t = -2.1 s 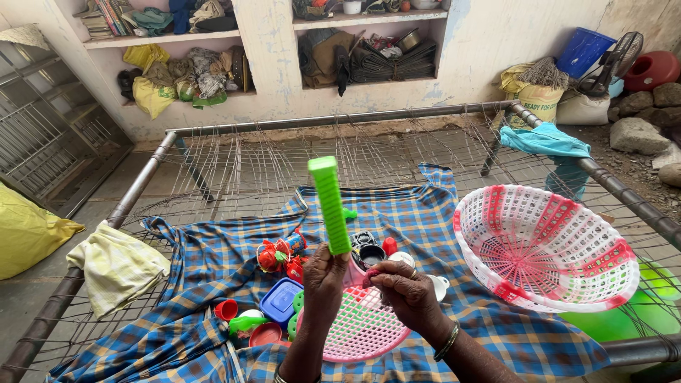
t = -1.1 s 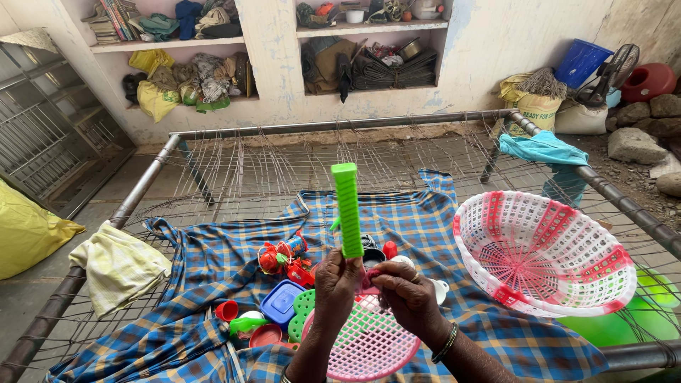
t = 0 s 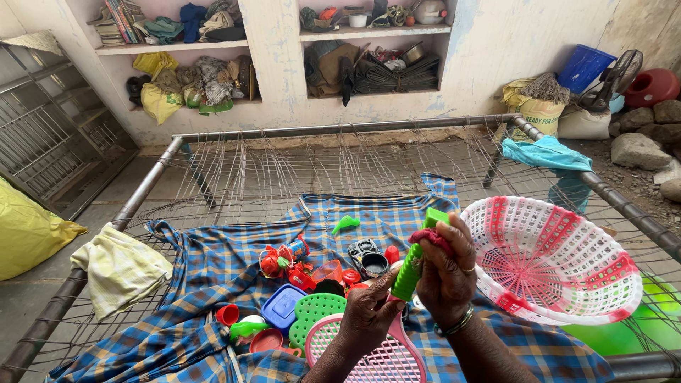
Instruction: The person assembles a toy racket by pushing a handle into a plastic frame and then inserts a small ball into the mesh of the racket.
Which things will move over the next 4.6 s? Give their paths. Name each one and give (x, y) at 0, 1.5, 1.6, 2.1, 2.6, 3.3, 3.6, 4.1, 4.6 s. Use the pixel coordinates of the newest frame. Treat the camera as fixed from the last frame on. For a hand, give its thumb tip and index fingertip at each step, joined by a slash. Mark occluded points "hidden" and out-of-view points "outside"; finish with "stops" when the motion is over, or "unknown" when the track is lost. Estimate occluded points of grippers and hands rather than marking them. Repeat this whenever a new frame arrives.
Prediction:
pink toy racket with green handle: (392, 324) (393, 312) (392, 321) (383, 317) (389, 294) (389, 317) (387, 312) (372, 305) (372, 311)
small red cleaning rag: (430, 239) (401, 287) (387, 285) (381, 291) (421, 279) (379, 263) (398, 249) (382, 278) (381, 278)
left hand: (406, 300)/(402, 264) (399, 302)/(399, 269) (395, 308)/(399, 274) (347, 283)/(367, 250) (394, 290)/(397, 259) (382, 289)/(386, 257) (379, 280)/(387, 258) (351, 255)/(361, 238) (359, 256)/(368, 239)
right hand: (423, 248)/(420, 242) (393, 303)/(396, 290) (381, 298)/(384, 290) (373, 304)/(375, 297) (409, 292)/(420, 288) (390, 268)/(387, 262) (405, 257)/(404, 236) (384, 280)/(379, 267) (374, 291)/(377, 275)

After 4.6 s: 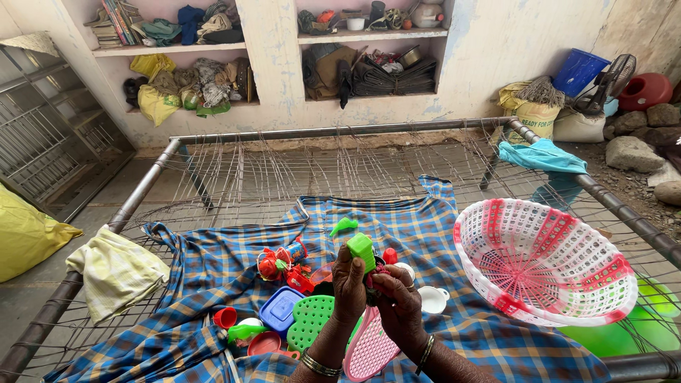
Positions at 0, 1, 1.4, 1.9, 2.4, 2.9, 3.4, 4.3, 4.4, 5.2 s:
pink toy racket with green handle: (369, 314) (408, 285) (403, 280) (366, 285) (361, 281) (336, 273) (353, 274) (363, 228) (367, 225) (363, 194)
small red cleaning rag: (378, 281) (415, 255) (426, 254) (381, 288) (377, 291) (383, 292) (381, 282) (437, 256) (441, 253) (398, 264)
left hand: (356, 259)/(365, 242) (402, 285)/(408, 271) (406, 288)/(396, 266) (373, 263)/(371, 267) (354, 255)/(358, 263) (313, 240)/(318, 252) (335, 250)/(337, 258) (340, 272)/(343, 265) (343, 280)/(349, 270) (354, 285)/(358, 262)
right hand: (371, 293)/(375, 278) (412, 256)/(418, 249) (427, 251)/(434, 242) (373, 290)/(376, 283) (367, 292)/(367, 284) (372, 294)/(375, 287) (372, 284)/(373, 276) (437, 250)/(437, 243) (442, 247)/(441, 241) (393, 281)/(386, 270)

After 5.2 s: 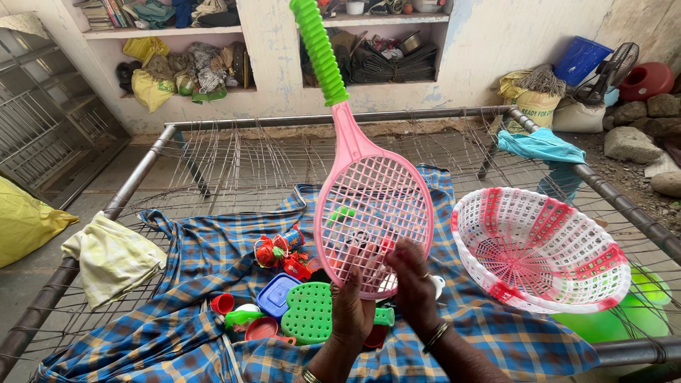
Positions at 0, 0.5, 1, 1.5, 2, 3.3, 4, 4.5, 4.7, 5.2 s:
pink toy racket with green handle: (364, 181) (365, 179) (370, 181) (387, 191) (415, 201) (431, 211) (413, 198) (382, 181) (379, 174) (355, 174)
small red cleaning rag: (398, 251) (388, 258) (422, 242) (439, 231) (368, 261) (472, 210) (375, 254) (422, 220) (418, 218) (363, 269)
left hand: (353, 270)/(358, 249) (350, 270)/(358, 246) (351, 270)/(361, 255) (367, 280)/(368, 260) (376, 291)/(385, 283) (395, 304)/(395, 280) (378, 293)/(385, 284) (357, 272)/(361, 254) (348, 266)/(359, 244) (330, 254)/(355, 248)
right hand: (392, 267)/(386, 257) (365, 298)/(361, 276) (415, 251)/(410, 243) (434, 234)/(432, 227) (359, 291)/(354, 274) (465, 215)/(471, 204) (360, 291)/(356, 268) (426, 225)/(419, 217) (423, 232)/(416, 222) (362, 310)/(358, 288)

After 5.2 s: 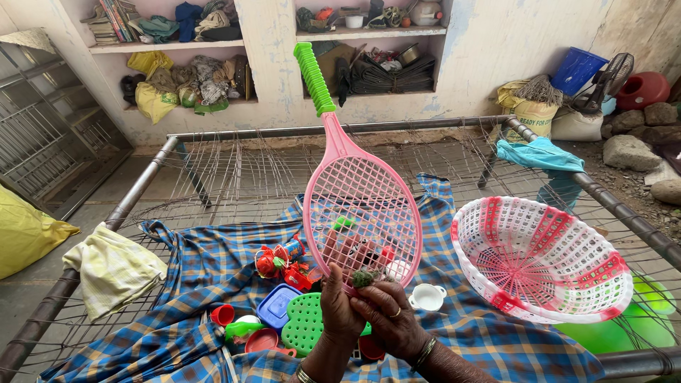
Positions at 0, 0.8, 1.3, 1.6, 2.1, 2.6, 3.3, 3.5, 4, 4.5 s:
pink toy racket with green handle: (352, 186) (342, 196) (364, 271) (388, 277) (404, 281) (418, 279) (392, 285) (388, 285) (404, 268) (392, 295)
small red cleaning rag: (361, 281) (371, 273) (410, 259) (409, 256) (434, 223) (363, 280) (442, 235) (423, 240) (385, 279) (420, 260)
left hand: (328, 266)/(353, 260) (319, 260)/(338, 242) (343, 256)/(325, 249) (382, 272)/(367, 248) (388, 274)/(384, 271) (362, 286)/(357, 259) (350, 291)/(344, 262) (352, 289)/(345, 262) (363, 295)/(358, 270) (373, 292)/(373, 264)
right hand: (360, 323)/(356, 301) (371, 311)/(362, 293) (404, 268)/(400, 256) (409, 272)/(402, 257) (428, 254)/(431, 235) (359, 310)/(352, 295) (440, 234)/(442, 222) (424, 248)/(426, 230) (367, 308)/(366, 293) (407, 279)/(410, 271)

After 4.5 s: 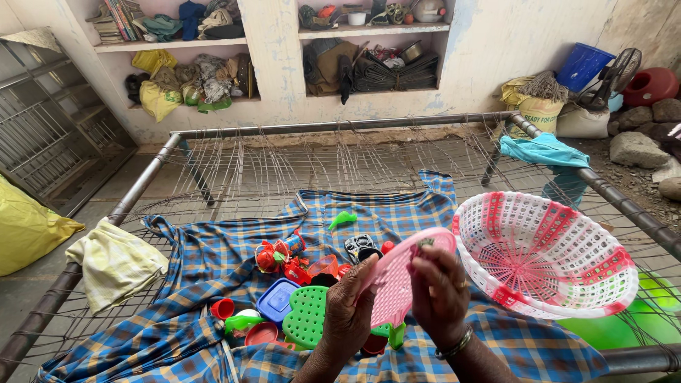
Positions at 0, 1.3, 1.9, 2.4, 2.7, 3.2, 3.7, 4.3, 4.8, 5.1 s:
pink toy racket with green handle: (394, 285) (396, 287) (410, 270) (385, 292) (402, 251) (401, 264) (388, 280) (384, 276) (404, 264) (382, 278)
small red cleaning rag: (421, 251) (437, 237) (381, 273) (397, 256) (381, 268) (401, 252) (420, 236) (400, 248) (395, 255) (392, 259)
left hand: (374, 282)/(375, 255) (376, 288)/(377, 270) (358, 289)/(378, 263) (364, 274)/(371, 258) (363, 267)/(373, 254) (357, 260)/(366, 248) (370, 264)/(372, 249) (369, 255)/(375, 242) (370, 253)/(378, 239) (372, 262)/(377, 245)
right hand: (408, 269)/(411, 262) (422, 253)/(428, 242) (365, 304)/(361, 293) (397, 263)/(402, 254) (379, 276)/(381, 270) (354, 305)/(351, 297) (412, 241)/(420, 241) (393, 256)/(396, 246) (356, 303)/(353, 288) (391, 264)/(389, 260)

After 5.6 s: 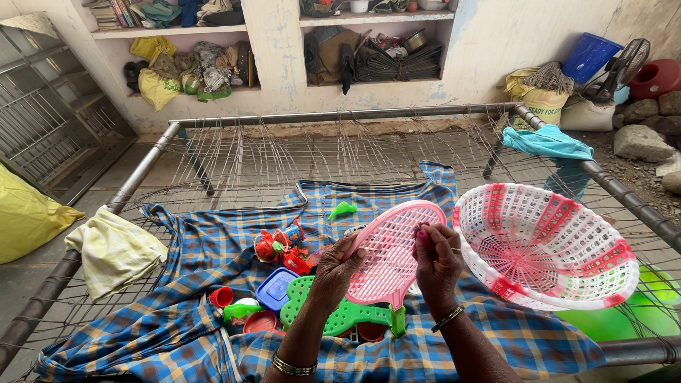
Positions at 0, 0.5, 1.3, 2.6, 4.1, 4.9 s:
pink toy racket with green handle: (389, 261) (405, 246) (387, 254) (360, 230) (389, 232) (410, 260)
small red cleaning rag: (424, 235) (375, 260) (413, 242) hidden (355, 285) (366, 280)
left hand: (365, 251)/(371, 234) (371, 259)/(379, 255) (341, 270)/(361, 260) (297, 260)/(322, 246) (338, 270)/(359, 256) (351, 288)/(369, 255)
right hand: (418, 238)/(419, 230) (370, 276)/(371, 264) (411, 241)/(409, 237) (396, 255)/(387, 249) (357, 287)/(355, 272) (365, 280)/(365, 272)

